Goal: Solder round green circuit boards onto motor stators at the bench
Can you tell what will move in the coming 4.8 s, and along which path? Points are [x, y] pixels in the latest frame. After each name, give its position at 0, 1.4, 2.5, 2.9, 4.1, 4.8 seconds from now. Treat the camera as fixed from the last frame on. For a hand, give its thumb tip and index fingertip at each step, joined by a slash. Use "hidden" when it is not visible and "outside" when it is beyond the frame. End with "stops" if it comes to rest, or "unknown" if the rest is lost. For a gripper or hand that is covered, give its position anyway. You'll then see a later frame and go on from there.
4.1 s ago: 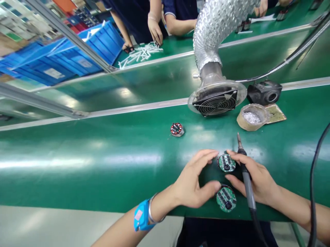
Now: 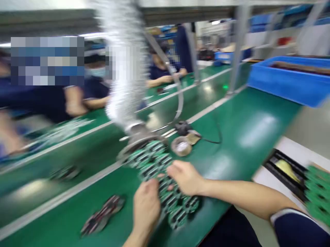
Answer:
soldering iron: [199, 138] [199, 138] [199, 138] [199, 138] [200, 161] [182, 195]
motor stator with copper windings: [113, 205] [113, 205] [113, 205] [113, 205] [165, 208] [172, 201]
panel of round green circuit boards: [164, 184] [154, 211] [149, 183] [162, 176] stops
left hand: [159, 177]/[163, 184] [162, 196]/[163, 192] [127, 190]/[138, 183] [148, 174]/[156, 173] [157, 221]/[160, 199] [164, 208]/[158, 212]
right hand: [162, 173]/[172, 178] [151, 176]/[162, 177] [147, 193]/[156, 194] [161, 188]/[160, 175] [190, 169]/[181, 164] [174, 206]/[169, 199]

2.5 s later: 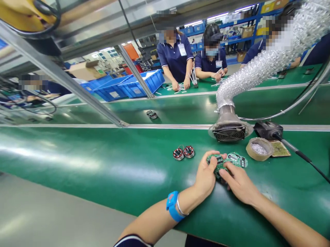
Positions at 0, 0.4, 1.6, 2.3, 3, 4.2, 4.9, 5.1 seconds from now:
soldering iron: [290, 146] [290, 146] [304, 193] [247, 198] [249, 197] [253, 197] [271, 200] [262, 199]
motor stator with copper windings: [189, 152] [189, 152] [224, 191] [231, 191] [234, 190] [238, 191] [236, 190] [233, 190]
left hand: [216, 156]/[217, 155] [221, 153]/[225, 156] [217, 195]/[226, 182] [227, 192]/[219, 189] [231, 195]/[221, 194] [220, 165]/[220, 160] [225, 184]/[228, 183] [227, 184]/[231, 187]
right hand: [220, 169]/[221, 174] [227, 173]/[228, 161] [273, 185]/[270, 173] [234, 199]/[235, 190] [235, 197]/[238, 189] [241, 199]/[242, 189] [251, 197]/[254, 187] [246, 197]/[245, 187]

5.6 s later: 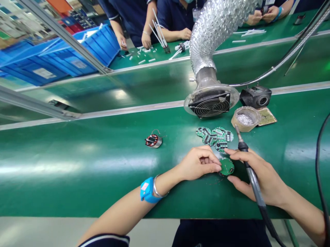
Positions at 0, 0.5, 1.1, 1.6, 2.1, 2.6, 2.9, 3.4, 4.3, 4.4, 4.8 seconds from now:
soldering iron: [251, 172] [242, 176] [273, 209] [267, 212] [266, 212] [269, 214] [273, 192] [248, 178] [251, 183] [249, 183] [238, 191]
left hand: [222, 170]/[220, 168] [223, 170]/[220, 171] [220, 170]/[220, 173] [219, 170]/[219, 173] [219, 170]/[219, 173] [218, 170]/[220, 173] [218, 170]/[219, 172] [213, 169]/[217, 167] [223, 176]/[221, 175] [224, 176]/[221, 176] [218, 173]/[220, 175]
right hand: [232, 173]/[231, 160] [232, 171]/[222, 168] [270, 208]/[256, 188] [261, 205]/[248, 195] [259, 205]/[247, 194] [265, 209]/[253, 200] [264, 192]/[254, 177] [234, 171]/[226, 167] [230, 174]/[228, 169] [230, 173]/[227, 170] [235, 183]/[221, 172]

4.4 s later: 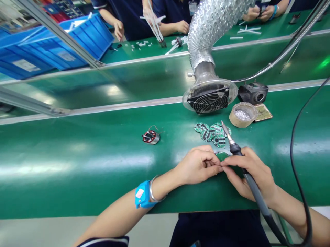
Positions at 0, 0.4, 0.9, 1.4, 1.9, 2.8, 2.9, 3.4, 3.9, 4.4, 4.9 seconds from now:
soldering iron: [247, 175] [237, 183] [269, 204] [266, 204] [272, 203] [243, 173] [243, 172] [243, 160] [239, 165] [250, 168] [271, 172]
left hand: [223, 169]/[220, 170] [217, 167]/[219, 169] [216, 166]/[220, 168] [217, 165]/[219, 169] [217, 166]/[218, 170] [213, 172]/[212, 172] [220, 167]/[218, 167] [223, 161]/[220, 162] [215, 161]/[216, 163] stops
right hand: [230, 167]/[227, 163] [234, 176]/[221, 165] [265, 199]/[251, 186] [260, 197]/[245, 186] [259, 192]/[247, 180] [229, 166]/[222, 158] [229, 166]/[222, 156] [227, 155]/[222, 145] [229, 157]/[220, 149] [234, 163]/[229, 157] [260, 172]/[247, 166]

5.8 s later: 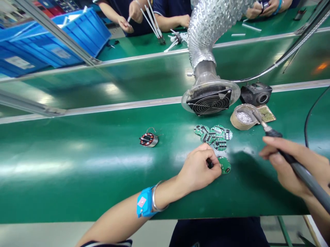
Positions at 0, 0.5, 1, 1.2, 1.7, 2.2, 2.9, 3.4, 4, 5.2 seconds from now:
soldering iron: [291, 159] [250, 175] [244, 178] [245, 176] [247, 173] [248, 175] [236, 184] [237, 182] [237, 183] [239, 181]
motor stator with copper windings: hidden [214, 168] [216, 169] [217, 167] [219, 167] [221, 170] stops
round green circuit board: [224, 165] [221, 166] [219, 167] [219, 164] [220, 165] [222, 168] [223, 172] stops
left hand: [217, 166]/[216, 169] [218, 177]/[217, 166] [214, 174]/[217, 165] [214, 172]/[216, 164] [215, 171]/[217, 160] [228, 181]/[226, 165] [229, 185]/[228, 163] [214, 174]/[216, 163] [212, 172]/[213, 170] [213, 170]/[216, 171]
right hand: [269, 153]/[262, 140] [232, 169]/[227, 174] [227, 171]/[219, 170] [232, 169]/[221, 167] [228, 173]/[222, 162] [223, 188]/[232, 164] [223, 178]/[224, 166] [223, 179]/[223, 166] [224, 178]/[224, 167] [226, 179]/[224, 169]

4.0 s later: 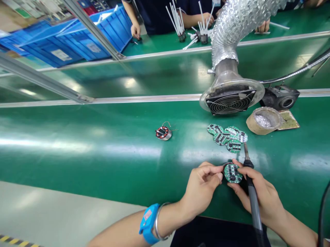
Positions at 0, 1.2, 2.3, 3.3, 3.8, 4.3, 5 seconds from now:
soldering iron: [252, 189] [253, 187] [263, 172] [260, 176] [259, 174] [270, 172] [274, 172]
motor stator with copper windings: [232, 174] [234, 174] [228, 186] stops
motor stator with copper windings: [163, 133] [163, 133] [223, 159] [239, 163] [238, 162] hidden hidden
round green circuit board: [233, 172] [234, 174] [230, 188] stops
left hand: [225, 174]/[224, 171] [226, 171]/[228, 172] [219, 162]/[224, 150] [215, 154]/[210, 151] [219, 143]/[218, 138] [224, 155]/[231, 155] [240, 169]/[236, 166]
right hand: [236, 182]/[238, 170] [238, 182]/[238, 172] [242, 168]/[243, 161] [239, 171]/[243, 163] [241, 171]/[243, 162] [244, 166]/[251, 157] [249, 167]/[248, 154]

